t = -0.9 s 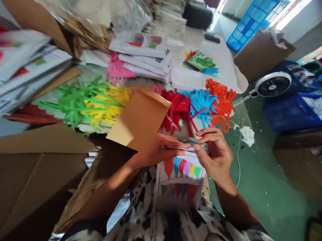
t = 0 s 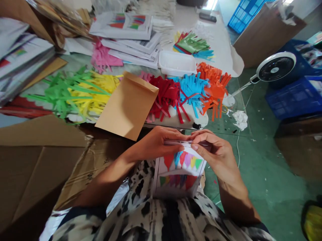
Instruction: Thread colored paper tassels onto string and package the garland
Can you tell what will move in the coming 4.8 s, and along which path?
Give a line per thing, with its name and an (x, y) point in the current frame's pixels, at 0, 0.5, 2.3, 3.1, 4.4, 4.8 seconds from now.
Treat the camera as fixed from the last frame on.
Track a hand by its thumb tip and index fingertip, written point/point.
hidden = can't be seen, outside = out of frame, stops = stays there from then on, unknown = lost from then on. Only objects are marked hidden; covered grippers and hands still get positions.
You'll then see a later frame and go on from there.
white garland packet with colorful print: (179, 170) (179, 171) (151, 97) hidden (127, 3) (127, 3)
brown paper envelope: (127, 106) (127, 106) (127, 106) (127, 106) (149, 96) (190, 116)
left hand: (185, 150)/(194, 140) (186, 151)/(194, 141) (131, 89)/(137, 88) unknown
right hand: (191, 146)/(191, 144) (191, 142)/(192, 142) (187, 130)/(184, 124) (181, 132)/(178, 132) (209, 133)/(205, 135) (192, 108)/(190, 107)

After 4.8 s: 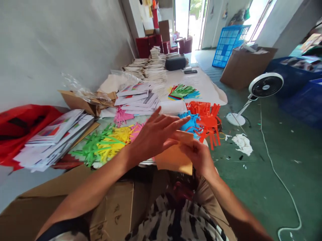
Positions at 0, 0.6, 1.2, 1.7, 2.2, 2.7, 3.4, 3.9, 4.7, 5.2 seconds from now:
brown paper envelope: (175, 155) (127, 120) (142, 112) (138, 111) stops
orange fringed paper tassel: (209, 123) (209, 123) (209, 123) (209, 123) (209, 123) (207, 121) (210, 121) (259, 103) (240, 172) (222, 157)
left hand: (178, 142)/(185, 118) (126, 103)/(123, 108) (139, 105)/(142, 102) (131, 100)/(121, 88) (196, 121)/(201, 121) (199, 126)/(198, 128) (198, 121)/(202, 121) (200, 117)/(205, 117) (247, 152)/(233, 151) (208, 155)/(207, 152)
right hand: (182, 145)/(182, 143) (154, 170)/(146, 172) unknown

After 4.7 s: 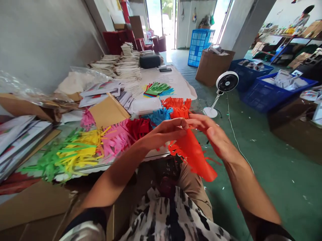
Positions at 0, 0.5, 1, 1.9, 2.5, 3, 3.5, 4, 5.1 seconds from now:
orange fringed paper tassel: (194, 151) (187, 143) (186, 139) (187, 139) (187, 139) (186, 138) (192, 138) (184, 138) (190, 140)
left hand: (190, 132)/(186, 134) (174, 143)/(176, 141) (188, 153)/(190, 139) (181, 139)/(179, 143) (179, 138)/(177, 139) (180, 135)/(181, 132) (189, 152)/(194, 143) (173, 142)/(174, 144) (182, 145)/(184, 145)
right hand: (206, 130)/(193, 123) (191, 133)/(198, 132) (192, 134)/(192, 128) (194, 139)/(195, 143) (194, 137)/(196, 139) (194, 138)/(196, 139) (220, 133)/(219, 130) (197, 148)/(191, 143) (196, 142)/(194, 142)

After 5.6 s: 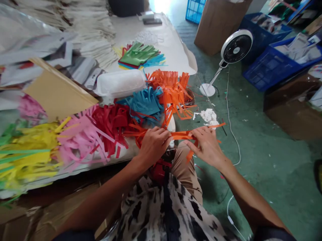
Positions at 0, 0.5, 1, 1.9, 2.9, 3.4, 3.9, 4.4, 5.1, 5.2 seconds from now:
left hand: (171, 137)/(169, 140) (167, 135)/(165, 137) (173, 141)/(179, 140) (176, 139)/(177, 140) (168, 132)/(166, 134) (165, 138)/(169, 138) (158, 133)/(161, 136) (179, 134)/(178, 135) (170, 131)/(171, 131) (172, 132)/(177, 131)
right hand: (188, 139)/(190, 138) (188, 134)/(192, 138) (188, 142)/(180, 138) (188, 139)/(187, 136) (190, 134)/(193, 134) (201, 139)/(195, 136) (187, 135)/(186, 136) (187, 134)/(187, 134) (188, 133)/(190, 133) (189, 133)/(188, 132)

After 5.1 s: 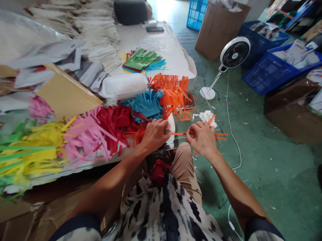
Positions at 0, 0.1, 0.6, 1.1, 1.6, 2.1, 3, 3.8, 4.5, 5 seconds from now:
orange fringed paper tassel: (179, 134) (181, 133) (178, 133) (176, 147) (157, 152) (140, 164) (118, 204) (123, 191) (97, 168) (99, 167)
left hand: (169, 131)/(170, 131) (172, 132)/(177, 132) (171, 137)/(174, 137) (171, 149)/(168, 150) (152, 153)/(151, 155) (127, 180)/(136, 172) (131, 185)/(137, 179) (131, 173)/(134, 169) (99, 149)/(105, 150) (101, 152)/(106, 156)
right hand: (187, 133)/(189, 134) (188, 133)/(187, 133) (187, 136)/(184, 133) (179, 147)/(178, 146) (163, 151)/(162, 151) (155, 153)/(151, 154) (142, 168)/(124, 172) (131, 164)/(124, 164) (97, 128)/(94, 130) (126, 91)/(130, 89)

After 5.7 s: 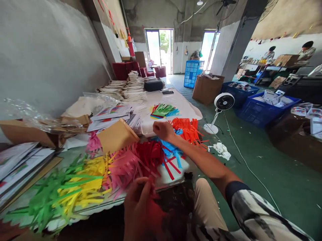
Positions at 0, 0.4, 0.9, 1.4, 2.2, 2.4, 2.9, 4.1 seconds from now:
orange fringed paper tassel: (153, 204) (179, 220) outside outside outside outside outside (200, 203)
left hand: (151, 181)/(150, 185) (178, 197)/(176, 198) outside outside outside outside outside (196, 189)/(201, 197)
right hand: (157, 129)/(156, 131) (185, 195)/(179, 194) outside outside outside outside outside (213, 173)/(209, 179)

